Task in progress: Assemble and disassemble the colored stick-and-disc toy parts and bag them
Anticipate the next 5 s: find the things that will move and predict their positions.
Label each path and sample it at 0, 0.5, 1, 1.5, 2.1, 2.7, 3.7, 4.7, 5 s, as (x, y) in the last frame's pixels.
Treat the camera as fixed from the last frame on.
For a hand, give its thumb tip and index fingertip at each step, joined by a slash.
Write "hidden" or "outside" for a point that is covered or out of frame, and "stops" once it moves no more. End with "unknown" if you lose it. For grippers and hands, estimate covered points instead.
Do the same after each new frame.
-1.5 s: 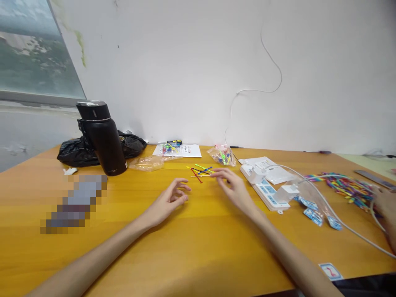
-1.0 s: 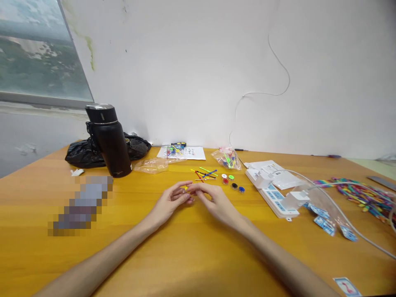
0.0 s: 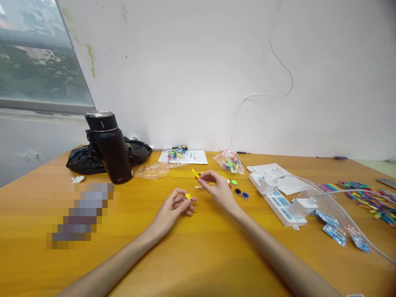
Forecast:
yellow disc: (188, 196) (189, 196) (190, 196) (189, 200) (189, 201) (189, 200) (192, 205) (185, 194) (183, 194)
yellow arrow stick: (196, 174) (184, 196) (187, 196) (184, 203) (185, 202) (186, 200) (187, 202) (182, 193) (182, 195)
left hand: (191, 199)/(187, 196) (192, 202)/(189, 196) (192, 201)/(191, 194) (193, 206)/(196, 199) (193, 206)/(195, 198) (193, 205)/(195, 198) (194, 206)/(197, 204) (185, 192)/(185, 188) (184, 192)/(182, 187)
right hand: (199, 180)/(201, 180) (194, 200)/(193, 199) (194, 201)/(194, 200) (194, 206)/(192, 206) (193, 206)/(193, 205) (192, 204)/(195, 197) (190, 209)/(189, 205) (192, 201)/(192, 194) (189, 209)/(190, 212)

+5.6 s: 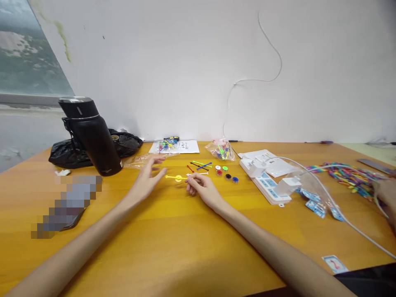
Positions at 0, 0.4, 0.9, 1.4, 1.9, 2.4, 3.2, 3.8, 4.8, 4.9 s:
yellow disc: (178, 178) (186, 171) (186, 171) hidden hidden hidden (146, 171) stops
yellow arrow stick: (176, 178) (183, 170) (183, 171) hidden hidden hidden (145, 170) stops
white disc: (218, 167) (218, 167) (218, 167) (218, 167) (218, 167) (209, 171) (187, 178) (178, 185) stops
white arrow stick: (200, 174) (200, 174) (200, 174) (200, 174) (200, 174) (200, 174) (197, 173) (195, 173) (172, 180) (173, 180)
clear plastic bag: (139, 162) (149, 158) (164, 173) (170, 194) (169, 192) (156, 178) (148, 169) stops
left hand: (166, 167)/(167, 160) (159, 165)/(156, 148) (171, 183)/(170, 161) (180, 201)/(186, 181) (179, 200)/(184, 179) (168, 184)/(173, 172) (176, 185)/(176, 172) (179, 185)/(178, 182) (181, 188)/(179, 180) (181, 189)/(180, 180)
right hand: (188, 177)/(188, 183) (195, 171)/(194, 177) (196, 172)/(195, 177) (180, 194)/(175, 193) (181, 197)/(168, 194) (213, 169)/(209, 165) (190, 181)/(187, 178) (205, 174)/(202, 173) (181, 186)/(183, 189) (182, 186)/(183, 189)

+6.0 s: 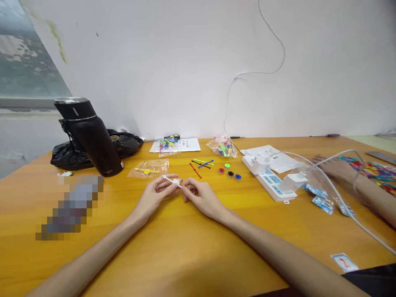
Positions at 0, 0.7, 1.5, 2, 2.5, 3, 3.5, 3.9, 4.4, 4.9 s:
yellow disc: (147, 172) (147, 172) (147, 172) (147, 172) (147, 172) hidden hidden hidden (173, 202) (171, 201)
yellow arrow stick: (145, 171) (145, 171) (145, 171) (145, 171) (145, 171) (153, 173) (164, 187) (164, 191) (171, 201) (170, 200)
white disc: (176, 182) (178, 182) (174, 176) (173, 178) (180, 172) (185, 172) (191, 181) (182, 185) (172, 195) (172, 192)
white arrow stick: (173, 181) (178, 183) (175, 177) (175, 177) (180, 170) (183, 170) (189, 182) (180, 187) (175, 194) (175, 191)
clear plastic bag: (148, 168) (148, 168) (148, 168) (148, 168) (148, 168) (151, 171) (166, 185) (167, 187) (171, 194) (172, 193)
left hand: (179, 183)/(179, 177) (178, 182)/(183, 178) (176, 181)/(176, 169) (176, 183)/(176, 181) (177, 188)/(175, 176) (158, 178)/(155, 164) (172, 199)/(167, 181) (175, 200)/(174, 176) (181, 204)/(181, 182) (181, 200)/(181, 180)
right hand: (182, 188)/(183, 193) (176, 201)/(179, 209) (180, 189)/(180, 197) (182, 188)/(183, 192) (190, 175)/(190, 183) (194, 173)/(194, 180) (200, 172)/(204, 184) (192, 180)/(194, 189) (183, 191)/(179, 190) (182, 191)/(184, 193)

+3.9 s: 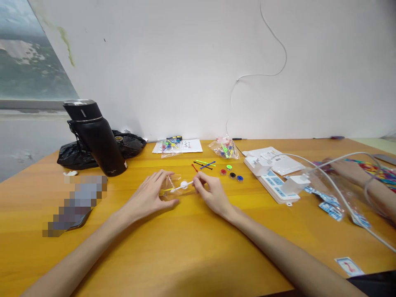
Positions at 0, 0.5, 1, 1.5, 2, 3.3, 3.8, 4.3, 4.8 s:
yellow disc: hidden (175, 201) (173, 200) (169, 197) (164, 194) (165, 172) (160, 167) (155, 163) (150, 158)
yellow arrow stick: (166, 191) (173, 200) (172, 199) (173, 198) (162, 191) (163, 171) (159, 167) (154, 164) (150, 160)
white disc: (184, 185) (175, 195) (174, 191) (174, 190) (174, 188) (164, 168) (161, 165) (158, 161) (155, 158)
white arrow stick: (182, 186) (177, 194) (177, 190) (175, 188) (173, 186) (161, 168) (159, 165) (157, 162) (156, 159)
clear plastic bag: (170, 187) (173, 194) (174, 193) (173, 192) (166, 183) (161, 167) (159, 175) (154, 170) (157, 161)
left hand: (177, 200)/(176, 177) (183, 204)/(183, 183) (183, 200)/(183, 180) (181, 200)/(182, 180) (157, 165)/(174, 160) (142, 157)/(149, 149) (162, 181)/(167, 167) (161, 181)/(159, 175) (153, 178)/(153, 166)
right hand: (193, 180)/(195, 189) (185, 191)/(181, 190) (184, 191)/(186, 192) (184, 196)/(172, 190) (185, 188)/(181, 179) (184, 187)/(181, 189) (184, 190)/(181, 192) (184, 191)/(181, 193) (200, 181)/(195, 180)

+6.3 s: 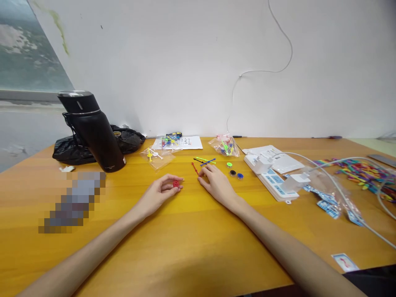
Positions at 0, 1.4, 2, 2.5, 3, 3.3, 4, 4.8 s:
red disc: (176, 183) (181, 181) (179, 177) (178, 178) (176, 182) (176, 178) (182, 170) (185, 172)
red arrow stick: (195, 168) (189, 180) (175, 174) (177, 175) (176, 177) (181, 180) (183, 168) (187, 170)
clear plastic bag: (158, 158) (158, 158) (158, 158) (158, 158) (158, 158) (158, 158) (158, 158) (167, 158)
left hand: (182, 188)/(182, 181) (182, 185)/(180, 179) (180, 180)/(179, 180) (179, 180)/(178, 179) (178, 184)/(177, 183) (177, 179)/(177, 179) (177, 180)/(179, 172) (163, 176)/(168, 163)
right hand: (200, 177)/(200, 177) (190, 184)/(183, 180) (191, 184)/(181, 176) (187, 190)/(178, 176) (189, 191)/(175, 183) (183, 190)/(176, 177) (193, 173)/(192, 181) (195, 172)/(195, 181)

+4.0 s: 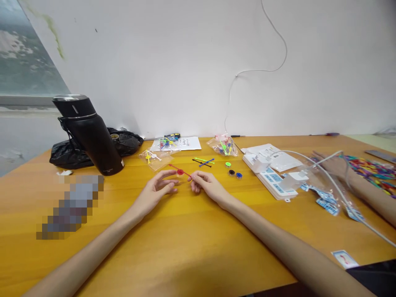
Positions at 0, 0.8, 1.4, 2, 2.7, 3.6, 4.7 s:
yellow disc: (148, 157) (148, 157) hidden hidden hidden hidden (180, 190)
yellow arrow stick: (148, 158) (148, 158) (160, 163) (165, 165) (168, 169) (172, 173) (182, 191)
red disc: (180, 172) (183, 173) (183, 172) (187, 174) (188, 174) hidden (185, 187)
red arrow stick: (180, 170) (183, 172) (183, 170) (186, 173) (189, 173) (175, 177) (181, 187)
clear plastic bag: (156, 159) (164, 160) (170, 162) (173, 164) (176, 167) (179, 173) (180, 184)
left hand: (175, 182)/(177, 173) (162, 178)/(166, 165) (168, 183)/(174, 167) (172, 186)/(180, 168) (173, 189)/(183, 171) (182, 200)/(197, 180) (175, 189)/(175, 172)
right hand: (191, 175)/(190, 182) (193, 173)/(193, 182) (194, 171)/(193, 180) (195, 175)/(198, 181) (198, 172)/(201, 181) (190, 182)/(189, 185) (189, 184)/(187, 183)

